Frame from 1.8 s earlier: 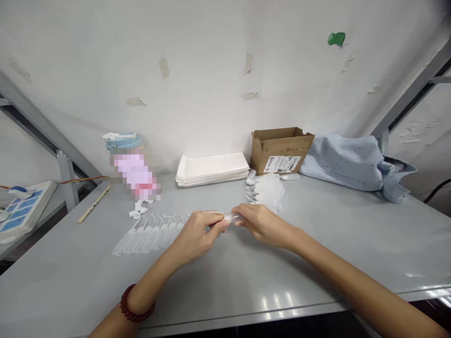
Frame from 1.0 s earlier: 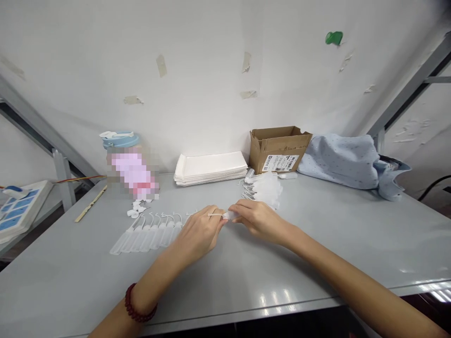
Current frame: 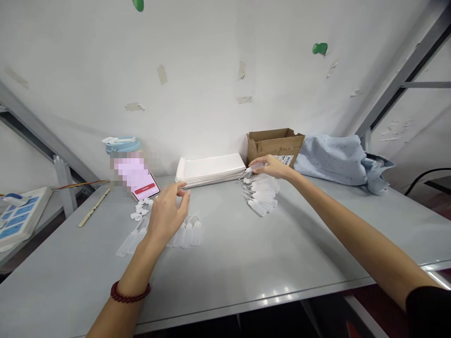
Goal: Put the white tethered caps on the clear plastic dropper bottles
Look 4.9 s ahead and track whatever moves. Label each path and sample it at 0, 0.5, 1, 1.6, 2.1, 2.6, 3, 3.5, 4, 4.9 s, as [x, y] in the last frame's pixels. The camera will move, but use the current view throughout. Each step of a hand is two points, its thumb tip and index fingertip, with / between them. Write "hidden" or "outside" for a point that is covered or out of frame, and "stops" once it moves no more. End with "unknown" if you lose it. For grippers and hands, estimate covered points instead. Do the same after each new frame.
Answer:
clear plastic dropper bottle: [197, 234] [197, 234] [197, 234] [197, 235] [234, 212] [230, 212] [231, 212] [232, 219] [230, 226] [234, 214]
small white cap: hidden hidden hidden [150, 205] [208, 204] [219, 202] [223, 204] [225, 207] [222, 212] [226, 210]
left hand: [188, 192]/[187, 184] [153, 191]/[157, 190] [145, 212]/[146, 211] [151, 209]/[151, 211] [210, 205]/[212, 210] [221, 202]/[224, 203] [225, 206]/[226, 207] [227, 209]/[228, 210] [225, 208]/[228, 215] [226, 212]/[226, 207]
right hand: [255, 170]/[250, 168] [255, 169]/[249, 170] [212, 225]/[209, 217] [193, 260]/[197, 225] [239, 223]/[224, 200] [238, 229]/[222, 204] [238, 226]/[223, 205] [236, 232]/[224, 214] [228, 243]/[222, 222] [231, 219]/[227, 212]

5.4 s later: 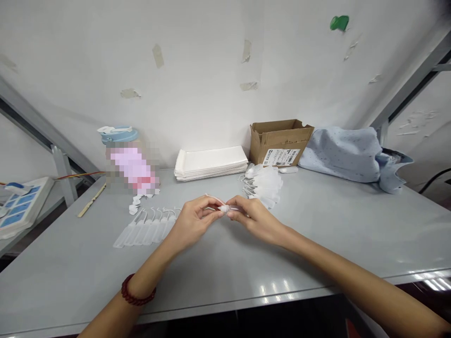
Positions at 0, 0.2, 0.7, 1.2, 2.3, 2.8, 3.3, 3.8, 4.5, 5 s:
clear plastic dropper bottle: [232, 210] [233, 209] [232, 209] [229, 211] [231, 212] [231, 209] [228, 206] [250, 182] [256, 185] [256, 186]
small white cap: [224, 208] [226, 207] [225, 207] [223, 209] [224, 210] [223, 208] [220, 205] [243, 179] [249, 184] [249, 185]
left hand: [225, 213]/[226, 208] [225, 209]/[226, 207] [226, 210]/[227, 210] [226, 210]/[228, 220] [224, 211]/[227, 215] [223, 210]/[227, 210] [218, 208]/[222, 210] [173, 193]/[174, 187] [161, 196]/[164, 200] [166, 189]/[166, 190]
right hand: [229, 212]/[225, 212] [228, 212]/[224, 210] [228, 207]/[227, 215] [227, 209]/[228, 206] [227, 202]/[236, 211] [228, 201]/[236, 208] [228, 206]/[225, 212] [246, 184]/[245, 178] [254, 186]/[255, 184] [256, 188]/[254, 182]

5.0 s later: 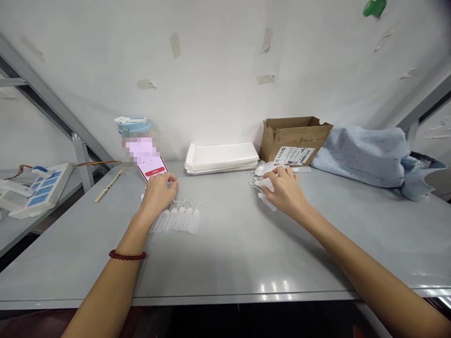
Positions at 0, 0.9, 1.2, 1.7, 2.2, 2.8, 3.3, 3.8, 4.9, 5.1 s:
clear plastic dropper bottle: [194, 222] [194, 222] [194, 222] [206, 215] [239, 199] [236, 198] [235, 205] [239, 201] stops
small white cap: hidden [180, 180] [180, 177] [189, 177] [228, 200] [230, 196] [230, 202] [231, 199] stops
left hand: [177, 181]/[176, 182] [184, 179]/[182, 181] [183, 177]/[182, 176] [190, 177]/[188, 176] [229, 200]/[232, 200] [232, 196]/[233, 197] [234, 200]/[233, 207] [236, 207]/[237, 198] [232, 197]/[235, 205] [232, 198]/[234, 204]
right hand: [266, 186]/[264, 179] [244, 200]/[242, 192] [194, 236]/[199, 205] [206, 227]/[204, 205] [248, 211]/[231, 191] [237, 199]/[231, 197] [237, 209]/[231, 205] [237, 201]/[234, 202] [238, 203]/[234, 200] [235, 204]/[237, 198]

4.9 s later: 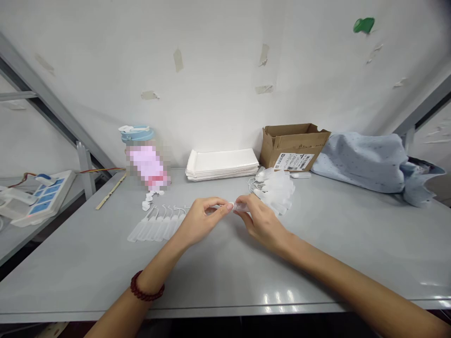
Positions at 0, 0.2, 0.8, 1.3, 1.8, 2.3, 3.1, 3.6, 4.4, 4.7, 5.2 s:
clear plastic dropper bottle: [240, 207] [242, 206] [240, 208] [238, 213] [237, 214] [239, 218] [235, 217] [238, 219] [256, 184] [263, 186] hidden
small white cap: [232, 206] [231, 206] [231, 206] [230, 211] [229, 212] [231, 216] [229, 214] [232, 216] [248, 182] [256, 184] hidden
left hand: [233, 205]/[236, 213] [233, 206]/[235, 211] [233, 204]/[234, 217] [232, 209]/[233, 216] [230, 212]/[231, 225] [230, 217]/[233, 228] [232, 213]/[230, 231] [238, 220]/[235, 239] [194, 187]/[197, 186] [162, 189]/[162, 184] [167, 195]/[170, 191]
right hand: [238, 210]/[235, 207] [236, 211]/[237, 205] [235, 212]/[232, 208] [234, 217]/[232, 211] [235, 215]/[235, 214] [233, 210]/[239, 228] [234, 217]/[230, 222] [234, 209]/[234, 235] [252, 185]/[252, 183] [261, 181]/[263, 178] [184, 247]/[192, 217]

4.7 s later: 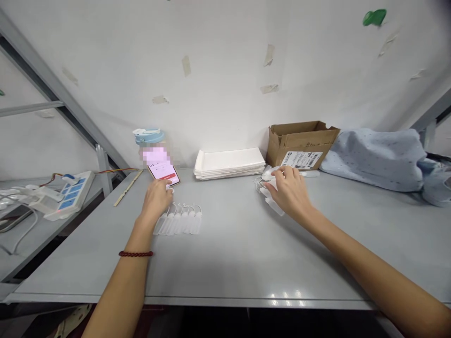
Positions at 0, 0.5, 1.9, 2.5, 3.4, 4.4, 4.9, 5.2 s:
clear plastic dropper bottle: [197, 223] [197, 223] [246, 208] [245, 214] [248, 216] [251, 219] stops
small white cap: hidden [175, 189] [239, 206] [237, 206] [242, 213] [244, 217] stops
left hand: [172, 188]/[172, 183] [176, 193]/[179, 190] [241, 206]/[239, 204] [240, 208]/[236, 208] [244, 216]/[241, 215] [244, 219]/[250, 216] [246, 222]/[252, 219] [245, 219]/[248, 217]
right hand: [268, 180]/[270, 177] [194, 242]/[201, 214] [257, 226]/[239, 203] [258, 228]/[239, 205] [246, 214]/[250, 220] [245, 216]/[253, 224] [249, 214]/[251, 224] [249, 214]/[248, 222]

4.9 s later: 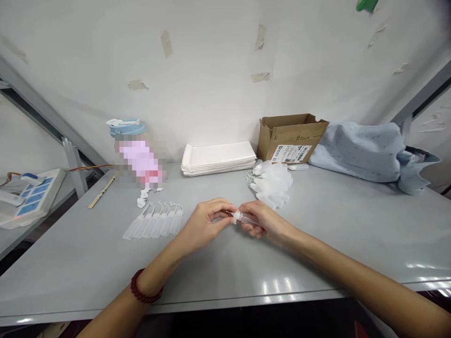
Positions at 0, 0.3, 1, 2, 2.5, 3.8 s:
clear plastic dropper bottle: [248, 220] [245, 218] [243, 214] [245, 212] [245, 218] [241, 205]
small white cap: [236, 217] [236, 215] [235, 212] [238, 210] [237, 215] [232, 205]
left hand: [238, 219]/[244, 215] [237, 215]/[240, 214] [236, 206]/[235, 213] [238, 208]/[234, 224] [237, 214]/[235, 230] [231, 203]/[229, 225]
right hand: [240, 210]/[243, 220] [241, 210]/[240, 219] [233, 213]/[232, 226] [237, 211]/[237, 222] [233, 218]/[237, 230] [240, 209]/[234, 203]

